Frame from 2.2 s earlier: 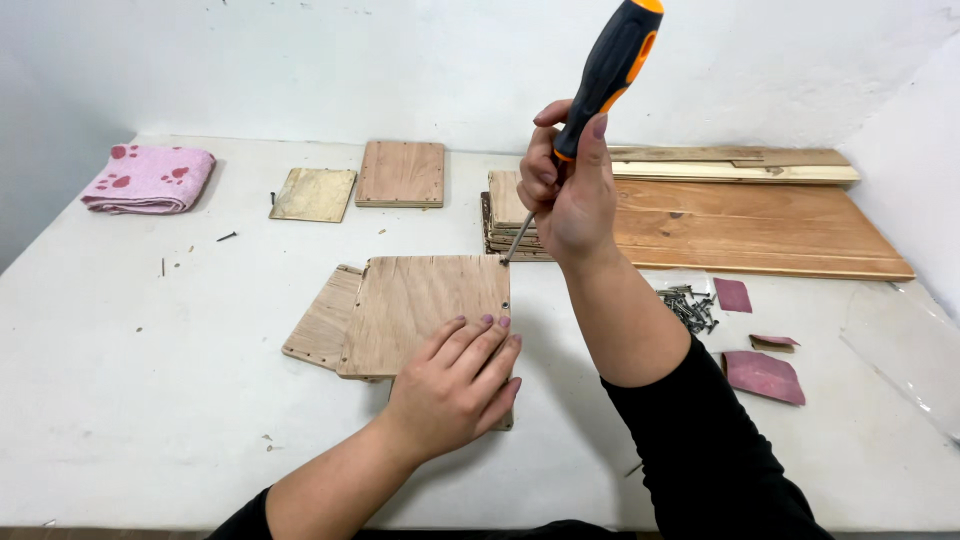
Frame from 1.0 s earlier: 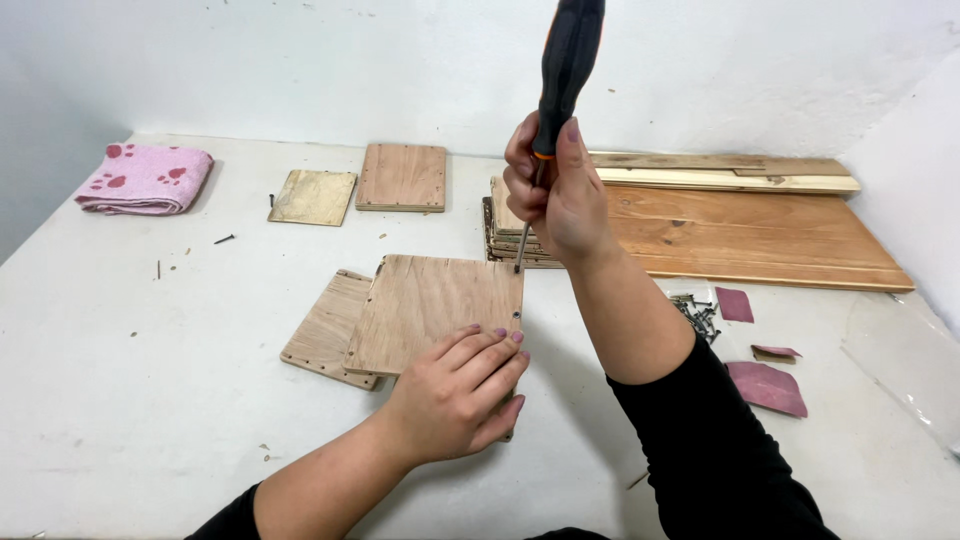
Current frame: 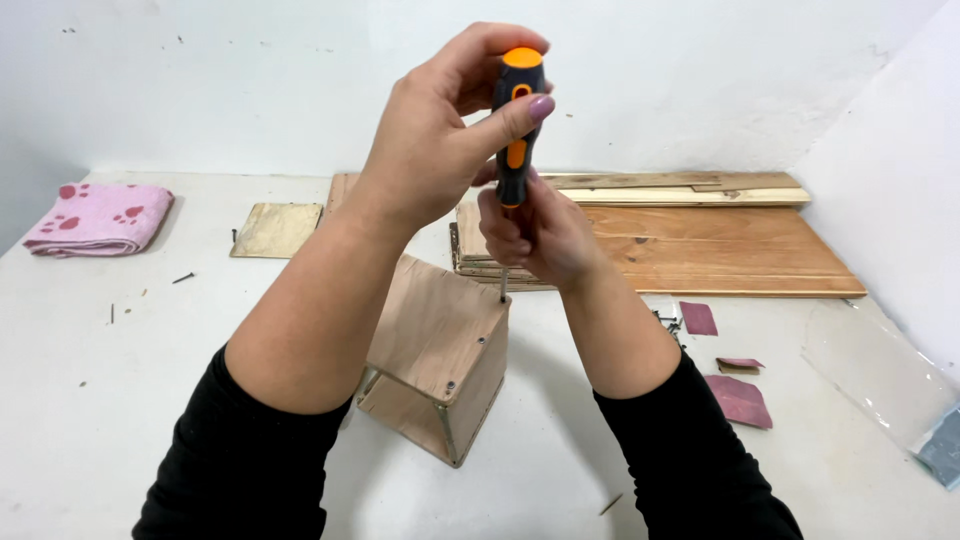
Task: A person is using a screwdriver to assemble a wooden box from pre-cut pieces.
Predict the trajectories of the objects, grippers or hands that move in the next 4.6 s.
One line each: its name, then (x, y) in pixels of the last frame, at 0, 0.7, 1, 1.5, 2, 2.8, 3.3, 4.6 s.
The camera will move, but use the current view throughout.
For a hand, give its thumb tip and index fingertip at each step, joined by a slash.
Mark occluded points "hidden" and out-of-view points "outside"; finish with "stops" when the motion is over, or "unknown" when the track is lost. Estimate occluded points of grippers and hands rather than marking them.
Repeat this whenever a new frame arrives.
black and orange screwdriver: (514, 165) (475, 155) (479, 143) (522, 156) (494, 148) (496, 141) (507, 146) (491, 150)
left hand: (543, 105)/(544, 60) (514, 92)/(495, 31) (522, 92)/(480, 51) (535, 109)/(545, 37) (538, 99)/(496, 55) (532, 105)/(517, 38) (553, 112)/(523, 45) (532, 98)/(499, 59)
right hand: (529, 168)/(477, 184) (495, 163)/(479, 162) (470, 183)/(493, 152) (536, 151)/(496, 177) (512, 171)/(494, 141) (509, 165)/(491, 146) (496, 181)/(496, 133) (480, 182)/(491, 168)

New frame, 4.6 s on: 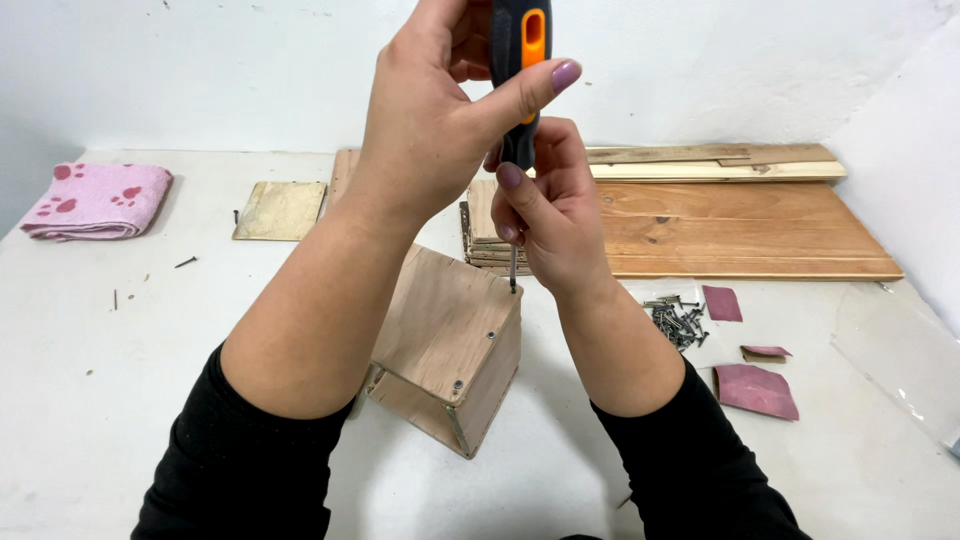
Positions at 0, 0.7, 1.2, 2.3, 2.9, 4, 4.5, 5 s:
black and orange screwdriver: (519, 129) (526, 133) (524, 134) (524, 132) (516, 135) (518, 132) (565, 110) (696, 257)
small dark screw: (513, 288) (512, 287) (511, 287) (510, 288) (510, 287) (512, 287) (521, 279) (598, 263)
left hand: (572, 67)/(533, 19) (577, 78)/(545, 24) (582, 75)/(549, 30) (555, 55)/(552, 4) (549, 59)/(540, 13) (551, 46)/(553, 18) (518, 296)/(530, 264) (592, 270)/(602, 258)
right hand: (504, 166)/(516, 150) (505, 171)/(529, 153) (504, 173)/(530, 152) (543, 151)/(501, 144) (537, 151)/(495, 139) (540, 144)/(498, 135) (587, 121)/(535, 93) (685, 273)/(671, 227)

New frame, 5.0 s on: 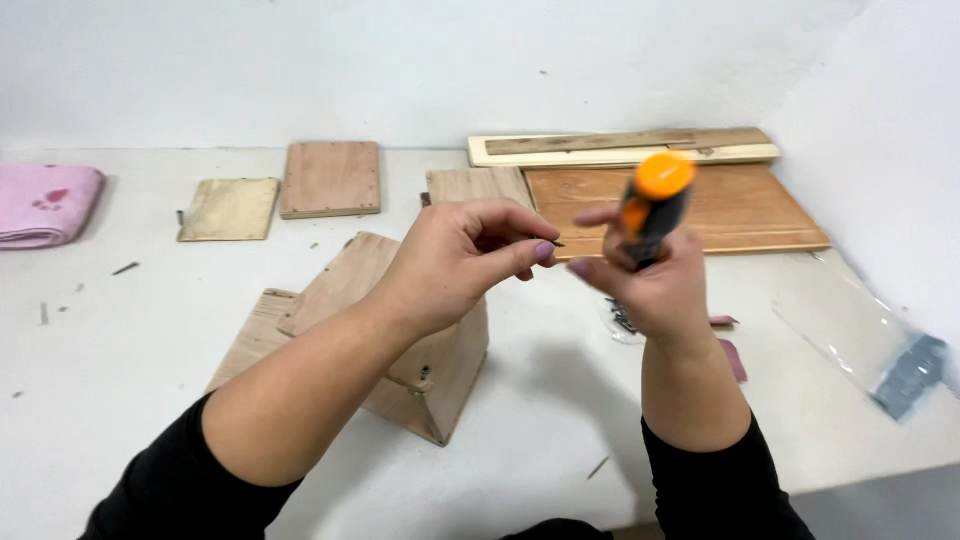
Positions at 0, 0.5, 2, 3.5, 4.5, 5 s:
black and orange screwdriver: (645, 233) (665, 280) (497, 161) (452, 211) (462, 302) (481, 243)
partly assembled wooden box: (398, 333) (398, 333) (382, 339) (378, 457) (392, 393) (387, 394)
small dark screw: hidden hidden (443, 326) (445, 366) (404, 440) (411, 420)
left hand: (549, 250)/(559, 238) (593, 314)/(601, 251) (398, 400)/(402, 345) (473, 196)/(448, 145) (436, 424)/(464, 367) (432, 424)/(461, 371)
right hand: (636, 247)/(622, 205) (636, 295)/(648, 301) (519, 166)/(447, 172) (470, 218)/(413, 151) (489, 200)/(446, 227) (465, 76)/(503, 94)

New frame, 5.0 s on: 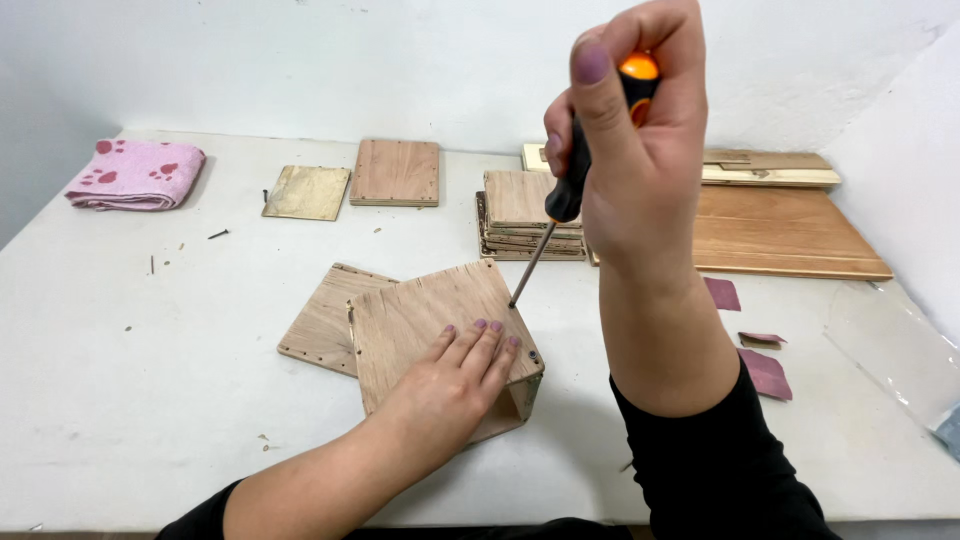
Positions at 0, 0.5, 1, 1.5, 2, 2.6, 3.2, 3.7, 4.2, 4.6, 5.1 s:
black and orange screwdriver: (574, 180) (569, 153) (569, 157) (544, 158) (599, 197) (598, 190) (560, 147) (531, 143) (552, 161) (541, 142) (531, 143)
right hand: (586, 41)/(606, 63) (633, 12)/(567, 29) (639, 5)/(575, 56) (601, 5)/(527, 71) (696, 95)/(650, 160) (705, 80)/(659, 138) (573, 14)/(556, 9) (544, 26)/outside (559, 30)/(542, 31) (544, 17)/(533, 20) (543, 14)/outside

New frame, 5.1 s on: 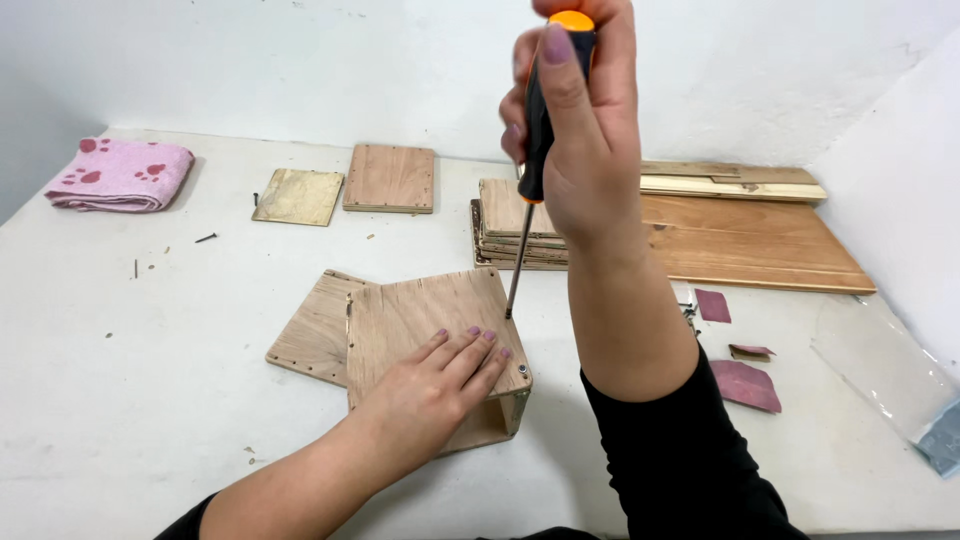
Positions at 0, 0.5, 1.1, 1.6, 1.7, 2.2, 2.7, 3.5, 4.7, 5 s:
black and orange screwdriver: (537, 162) (537, 165) (567, 216) (561, 185) (531, 151) (558, 172) (563, 206) (585, 202) (560, 152) (560, 155)
left hand: (464, 391)/(502, 355) (465, 394)/(504, 354) (469, 394)/(508, 355) (466, 395)/(506, 355) (466, 393)/(503, 354) (466, 390)/(503, 355) (468, 391)/(506, 355) (456, 382)/(504, 351) (456, 360)/(493, 344) (456, 362)/(494, 345)
right hand: (554, 34)/(543, 17) (534, 34)/(541, 23) (602, 127)/(570, 152) (606, 42)/(562, 97) (535, 9)/(497, 11) (526, 55)/(551, 58) (590, 100)/(547, 110) (607, 161)/(605, 118) (643, 15)/(557, 2) (584, 54)/(587, 37)

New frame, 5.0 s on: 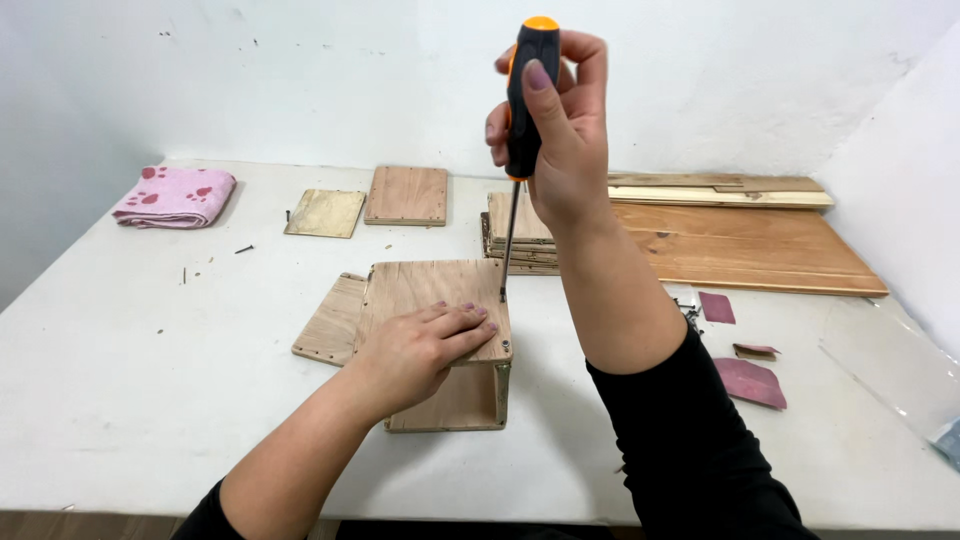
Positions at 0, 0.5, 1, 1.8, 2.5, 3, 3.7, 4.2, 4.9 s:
black and orange screwdriver: (523, 147) (505, 152) (591, 151) (621, 229) (666, 223) (582, 201) (504, 208) (517, 220) (510, 209)
right hand: (531, 65)/(540, 54) (533, 81)/(469, 71) (543, 125)/(561, 114) (581, 248)/(593, 238) (721, 203)/(656, 163) (642, 160)/(543, 149) (539, 156)/(463, 167) (528, 139)/(503, 143) (517, 114)/(485, 107)

